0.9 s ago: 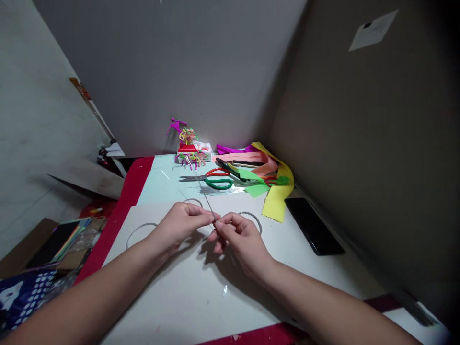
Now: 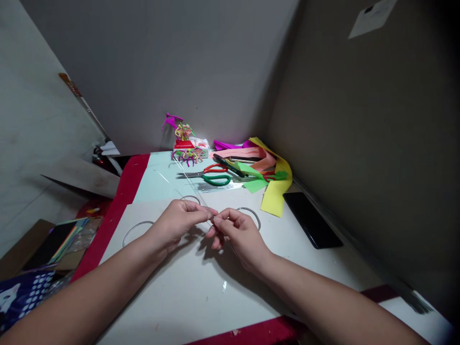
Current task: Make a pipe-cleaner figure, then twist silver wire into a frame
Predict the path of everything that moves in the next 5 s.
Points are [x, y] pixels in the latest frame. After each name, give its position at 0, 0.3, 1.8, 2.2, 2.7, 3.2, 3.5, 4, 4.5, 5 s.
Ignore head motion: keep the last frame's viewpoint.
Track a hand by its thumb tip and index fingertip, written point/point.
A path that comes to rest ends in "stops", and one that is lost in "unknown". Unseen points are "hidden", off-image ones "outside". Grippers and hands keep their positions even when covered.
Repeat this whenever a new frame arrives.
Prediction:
thin silver wire: [204, 204] [204, 204] [132, 215] [124, 217] [165, 217] [192, 217] [205, 218] [192, 206] [158, 182] [155, 176]
thin silver wire strands: [193, 186] [193, 186] [128, 228] [120, 226] [167, 221] [199, 217] [214, 216] [203, 202] hidden hidden
medium silver wire ring: [247, 220] [247, 220] [247, 220] [247, 220] [247, 220] [247, 220] [199, 245] [186, 235] [166, 204] [162, 196]
left hand: [212, 214]/[212, 220] [212, 211]/[209, 218] [163, 186]/[147, 191] [153, 183]/[142, 187] [176, 198]/[174, 197] [209, 244]/[191, 233] [194, 233]/[188, 232] [177, 224]/[175, 227] [157, 202]/[157, 204] [153, 196]/[152, 198]
right hand: [214, 217]/[217, 224] [215, 217]/[217, 222] [229, 200]/[229, 200] [224, 186]/[227, 182] [229, 186]/[230, 181] [232, 222]/[228, 208] [246, 246]/[232, 235] [204, 246]/[207, 209] [213, 227]/[221, 199] [176, 281]/[159, 241]

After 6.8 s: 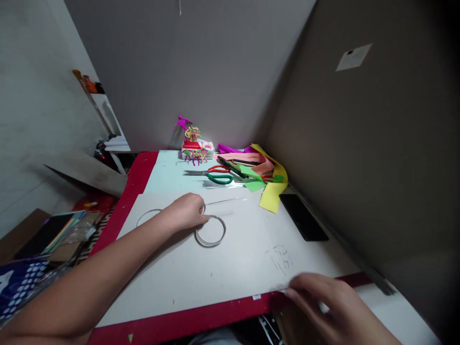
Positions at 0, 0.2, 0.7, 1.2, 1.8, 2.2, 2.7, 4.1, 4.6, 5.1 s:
thin silver wire: [213, 202] [210, 195] [181, 156] [159, 134] [175, 167] [209, 190] [210, 192] [207, 192] [203, 191] [209, 189]
thin silver wire strands: [221, 200] [219, 192] [186, 150] [160, 121] [166, 154] [205, 177] [207, 181] [203, 181] [209, 178] [254, 195]
medium silver wire ring: [210, 231] [210, 230] [195, 206] [181, 196] stops
left hand: [207, 218]/[199, 220] [210, 205]/[200, 212] [186, 171]/[179, 178] [166, 142]/[174, 160] [191, 159]/[199, 169] [220, 190]/[219, 191] [214, 188]/[213, 193] [206, 188]/[208, 193] [205, 188]/[206, 191] [199, 182]/[204, 186]
right hand: [292, 294]/[293, 307] [248, 254]/[239, 250] [206, 218]/[202, 220] [158, 227]/[158, 226] [188, 198]/[187, 205] [215, 207]/[214, 207] [216, 213]/[216, 218] [218, 212]/[217, 216] [220, 208]/[218, 212] [269, 216]/[267, 218]

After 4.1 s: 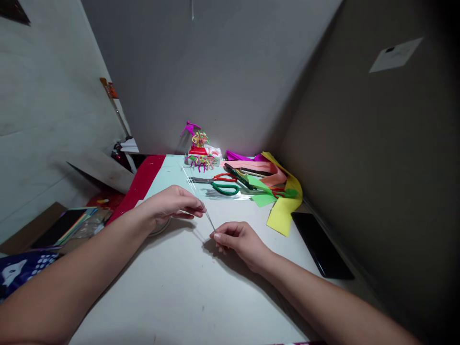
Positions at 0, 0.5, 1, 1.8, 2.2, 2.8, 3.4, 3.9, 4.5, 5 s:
thin silver wire: [203, 209] [199, 208] [205, 208] [232, 261] [225, 234] [230, 231] [231, 232] [238, 240] [239, 233] [238, 233]
thin silver wire strands: [198, 198] [205, 194] [259, 217] [283, 228] stops
left hand: [203, 204]/[205, 209] [201, 204]/[202, 208] [194, 199]/[199, 203] [223, 251]/[232, 256] [224, 214]/[230, 219] [235, 228]/[240, 248] [241, 230]/[247, 242] [244, 252]/[243, 266] [242, 244]/[240, 257] [243, 243]/[242, 256]
right hand: [214, 235]/[213, 239] [217, 231]/[214, 234] [276, 246]/[274, 247] [248, 283]/[232, 272] [239, 264]/[231, 261] [229, 241]/[230, 256] [231, 241]/[234, 257] [242, 234]/[243, 229] [246, 228]/[246, 223] [247, 224]/[245, 223]

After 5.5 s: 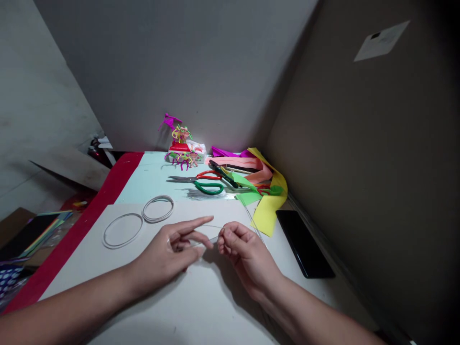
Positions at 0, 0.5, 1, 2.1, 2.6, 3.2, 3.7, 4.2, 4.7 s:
thin silver wire: [212, 235] [192, 244] [193, 231] [194, 227] [195, 228] [195, 228] [195, 229] [204, 226] [218, 272]
left hand: [205, 249]/[214, 224] [213, 251]/[221, 250] [211, 254]/[215, 254] [206, 243]/[198, 256] [208, 246]/[207, 252] [209, 254]/[217, 246] [207, 248]/[209, 257] [211, 276]/[215, 288] outside
right hand: [226, 229]/[224, 236] [214, 247]/[215, 256] [210, 257]/[211, 265] [208, 253]/[206, 258] [207, 254]/[208, 258] [209, 255]/[205, 257] [205, 254]/[204, 257] [221, 248]/[210, 235] [222, 251]/[202, 244]

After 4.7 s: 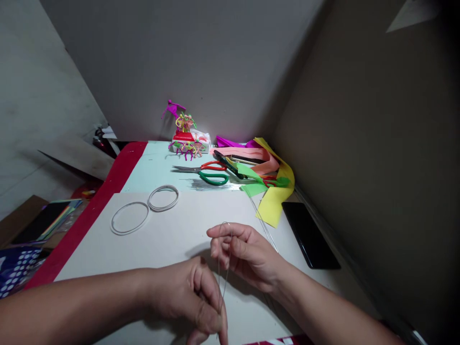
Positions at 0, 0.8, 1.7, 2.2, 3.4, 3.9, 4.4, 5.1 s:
thin silver wire: [225, 261] [223, 269] [218, 257] [205, 244] [196, 234] [196, 235] [199, 235] [200, 240]
left hand: [227, 331]/outside [227, 333]/outside [223, 255]/[211, 278] [201, 257]/[185, 259] [216, 239]/[221, 237] [212, 240]/[215, 243] [211, 236]/[210, 244] [209, 238]/[201, 243]
right hand: [230, 240]/[209, 233] [228, 233]/[220, 234] [219, 232]/[214, 239] [214, 237]/[210, 239] [213, 236]/[211, 240] [210, 239]/[211, 246] [209, 242]/[213, 239] [208, 251]/[212, 246]

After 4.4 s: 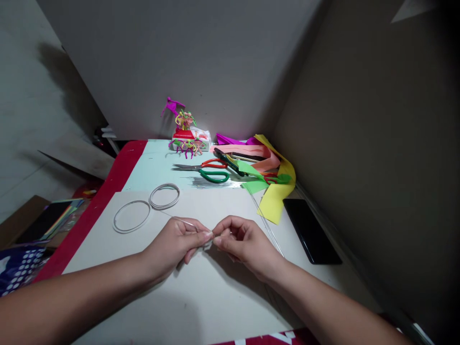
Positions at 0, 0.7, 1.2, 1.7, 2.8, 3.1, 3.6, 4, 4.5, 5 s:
thin silver wire: [201, 232] [203, 237] [180, 205] [162, 187] [171, 198] [164, 229] [166, 252] [167, 252] [163, 258] [165, 263]
green and yellow pliers: [229, 161] hidden hidden [224, 157] [256, 120] [261, 178] [239, 296] [238, 299] [240, 305] [242, 296]
left hand: [214, 234]/[212, 241] [211, 235]/[204, 241] [182, 196]/[169, 210] [165, 178]/[162, 190] [169, 187]/[171, 197] [166, 217]/[163, 228] [169, 235]/[165, 246] [170, 245]/[165, 254] [168, 252]/[163, 263] [171, 255]/[167, 266]
right hand: [212, 239]/[215, 236] [210, 248]/[214, 243] [228, 227]/[219, 226] [227, 158]/[229, 156] [255, 124]/[251, 126] [266, 198]/[264, 191] [262, 331]/[228, 296] [269, 344]/[236, 304] outside/[241, 305] [278, 343]/[245, 306]

